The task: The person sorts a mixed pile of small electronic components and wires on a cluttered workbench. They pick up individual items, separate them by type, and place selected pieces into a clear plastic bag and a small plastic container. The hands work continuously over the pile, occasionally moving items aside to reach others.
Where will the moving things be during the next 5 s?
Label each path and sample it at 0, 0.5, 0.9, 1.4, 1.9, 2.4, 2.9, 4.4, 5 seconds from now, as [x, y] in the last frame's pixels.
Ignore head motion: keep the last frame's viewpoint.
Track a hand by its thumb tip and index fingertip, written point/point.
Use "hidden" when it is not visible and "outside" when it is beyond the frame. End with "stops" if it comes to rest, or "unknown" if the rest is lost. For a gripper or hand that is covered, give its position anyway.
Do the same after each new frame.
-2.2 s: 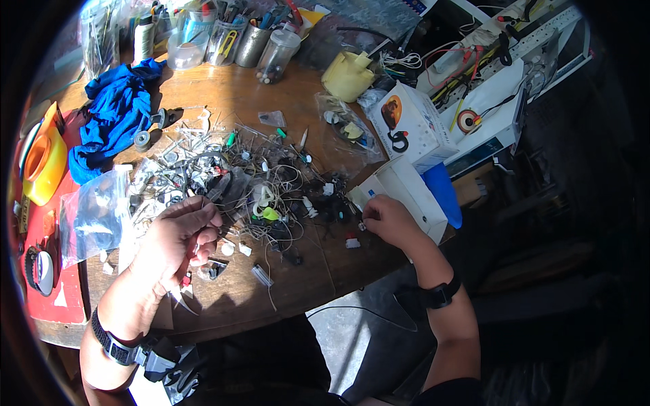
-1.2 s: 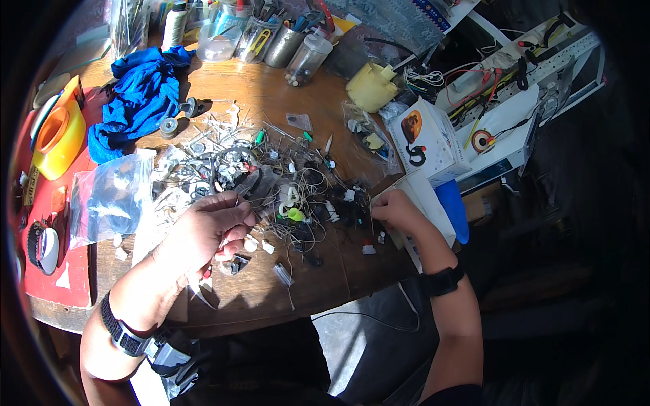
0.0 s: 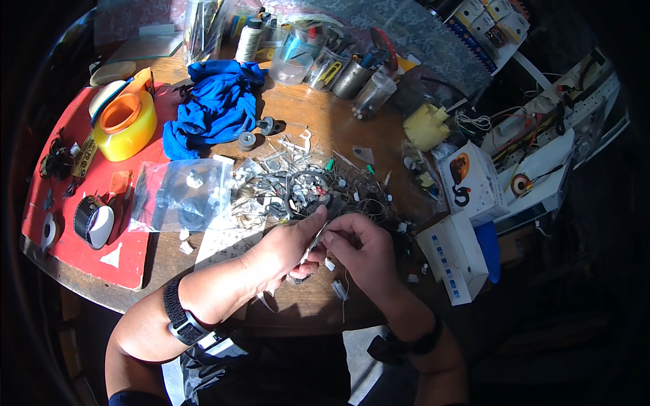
bundle of thin metal rods: [313, 244] [316, 229] [305, 225] [305, 225] [307, 226] [306, 223] [309, 222] [311, 220] [316, 224]
small bent metal clip: hidden hidden hidden hidden [413, 246] [430, 227] [395, 172] hidden hidden
thin metal pin: hidden hidden hidden hidden hidden hidden hidden [420, 213] [366, 226]
left hand: [321, 210]/[324, 245] [318, 213]/[317, 240] [310, 217]/[309, 235] [312, 219]/[309, 238] [312, 221]/[310, 239] [312, 219]/[311, 238] [316, 224]/[315, 241] [318, 230]/[317, 237] [337, 235]/[339, 235]
right hand: [326, 239]/[325, 231] [384, 237]/[382, 228] [420, 245]/[420, 235] [423, 245]/[422, 234] [418, 247]/[421, 246] [435, 225]/[433, 226] [399, 171]/[398, 173] [419, 225]/[420, 225] [370, 242]/[371, 236]

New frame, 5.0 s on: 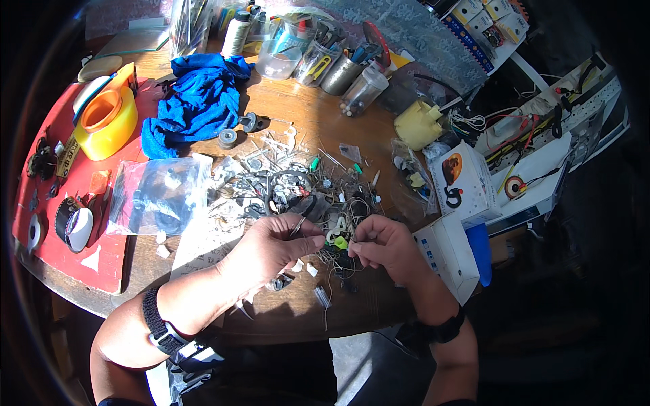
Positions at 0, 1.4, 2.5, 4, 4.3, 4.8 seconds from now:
bundle of thin metal rods: [298, 227] [274, 200] [293, 212] [312, 231] [306, 228] [313, 228]
thin metal pin: [351, 229] hidden [313, 212] [325, 232] hidden hidden
left hand: [319, 240]/[322, 239] [300, 201]/[298, 204] [314, 225]/[315, 225] [323, 254]/[326, 253] [317, 245]/[320, 246] [315, 245]/[318, 246]
right hand: [355, 246]/[357, 240] [336, 250]/[338, 224] [312, 272]/[325, 205] [340, 215]/[332, 217] [361, 209]/[354, 209] [339, 225]/[330, 226]

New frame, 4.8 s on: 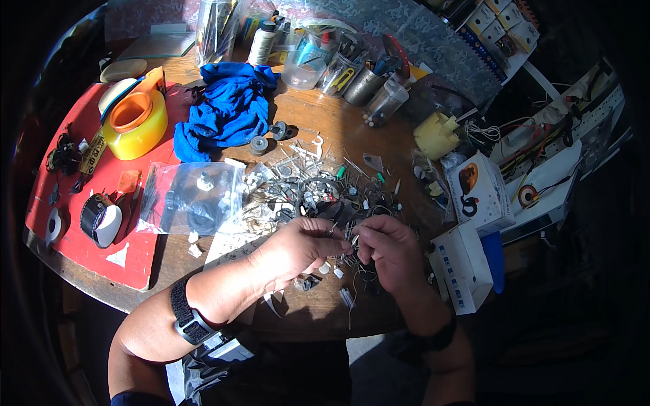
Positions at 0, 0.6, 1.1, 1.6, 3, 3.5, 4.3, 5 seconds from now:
bundle of thin metal rods: [341, 232] [321, 222] [322, 219] [317, 217] [313, 208] [311, 203] [307, 214] [323, 219]
small metal fastener: hidden hidden hidden [427, 229] [399, 164] [396, 166] [396, 166] hidden
small wire spring: hidden hidden hidden hidden hidden hidden [396, 242] [398, 215]
left hand: [343, 249]/[346, 249] [331, 227]/[333, 233] [326, 227]/[327, 233] [323, 220]/[324, 229] [318, 209]/[319, 220] [315, 198]/[322, 216] [316, 194]/[313, 229] [343, 229]/[348, 232]
right hand: [366, 230]/[357, 231] [430, 214]/[426, 211] [419, 230]/[418, 224] [427, 236]/[426, 231] [401, 169]/[403, 168] [379, 248]/[382, 241] [402, 245]/[404, 242] [405, 204]/[403, 208]

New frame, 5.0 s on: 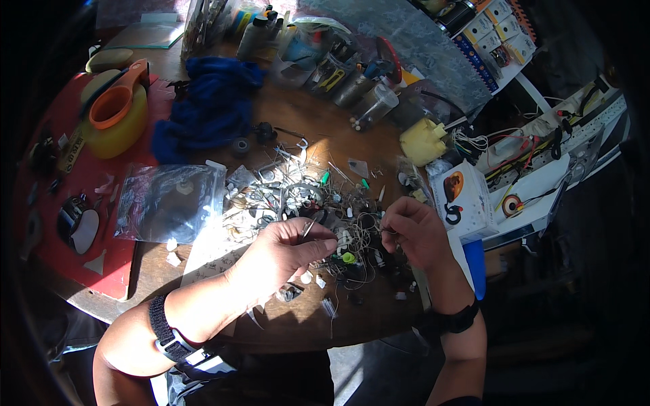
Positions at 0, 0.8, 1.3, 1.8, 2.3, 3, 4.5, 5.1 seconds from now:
bundle of thin metal rods: [307, 229] [285, 219] [297, 246] [306, 241] [309, 240] [313, 241] [307, 245] [294, 246]
small wire spring: [385, 227] [380, 171] stops
left hand: [327, 240]/[332, 243] [290, 196]/[290, 239] [293, 216]/[309, 227] [306, 223]/[326, 220] [305, 197]/[326, 208] [297, 197]/[316, 231] [272, 279]/[262, 267] [282, 253]/[279, 248]
right hand: [392, 216]/[389, 219] [390, 162]/[389, 163] [309, 268]/[309, 251] [296, 254]/[300, 236] [298, 247]/[297, 240] [319, 232]/[311, 237] [303, 240]/[308, 254] [294, 242]/[299, 258]

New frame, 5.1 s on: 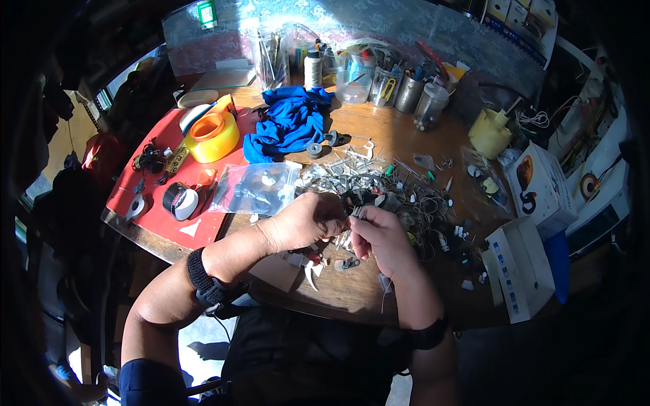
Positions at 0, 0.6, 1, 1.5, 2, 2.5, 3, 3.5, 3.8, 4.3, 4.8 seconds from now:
large clear zip bag: [255, 189] [255, 189] [240, 187] [258, 183] [250, 185] [253, 186] [276, 189] [219, 148] [245, 155] [272, 174] [272, 174]
bundle of thin metal rods: [353, 221] [356, 222] [353, 228] [308, 209] [291, 201] [284, 199] hidden hidden hidden hidden hidden
left hand: [342, 226]/[341, 224] [350, 226]/[346, 217] [307, 197]/[288, 186] [284, 208]/[279, 206] [278, 206]/[272, 204] [271, 206]/[268, 206] [256, 188]/[259, 191] [203, 128]/[205, 128] [238, 150]/[236, 146] [358, 244]/[366, 238] [364, 253]/[372, 247]
right hand: [353, 218]/[358, 232] [358, 214]/[356, 223] [357, 213]/[361, 224] [309, 199]/[312, 211] [288, 194]/[290, 208] [292, 183]/[289, 192] [301, 190]/[294, 170] [421, 213]/[415, 205] [432, 236]/[431, 225] [418, 270]/[422, 257] [442, 276]/[445, 266]

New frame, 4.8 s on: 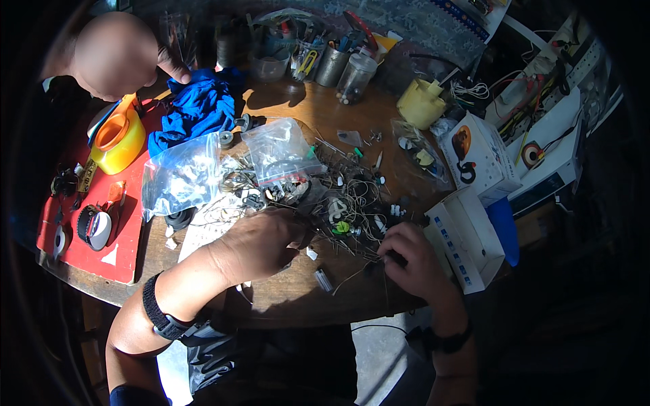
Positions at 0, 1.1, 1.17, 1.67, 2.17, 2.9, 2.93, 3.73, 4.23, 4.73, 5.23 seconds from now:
left hand: [295, 250]/[302, 242] [266, 216]/[273, 214] [266, 212]/[272, 214] [272, 233]/[283, 224] [283, 240]/[289, 231] [284, 238]/[290, 227] [285, 238]/[291, 226] [285, 237]/[286, 232] [281, 237]/[287, 225] [268, 231]/[281, 219] [268, 226]/[275, 219]
right hand: [384, 261]/[386, 251] [467, 209]/[463, 203] [457, 210]/[454, 204] [398, 162]/[397, 154] [375, 145]/[377, 137] [379, 113]/[377, 109] [379, 108]/[376, 104] [389, 116]/[389, 112] [423, 159]/[426, 152] [357, 183]/[348, 166] [390, 205]/[391, 201]

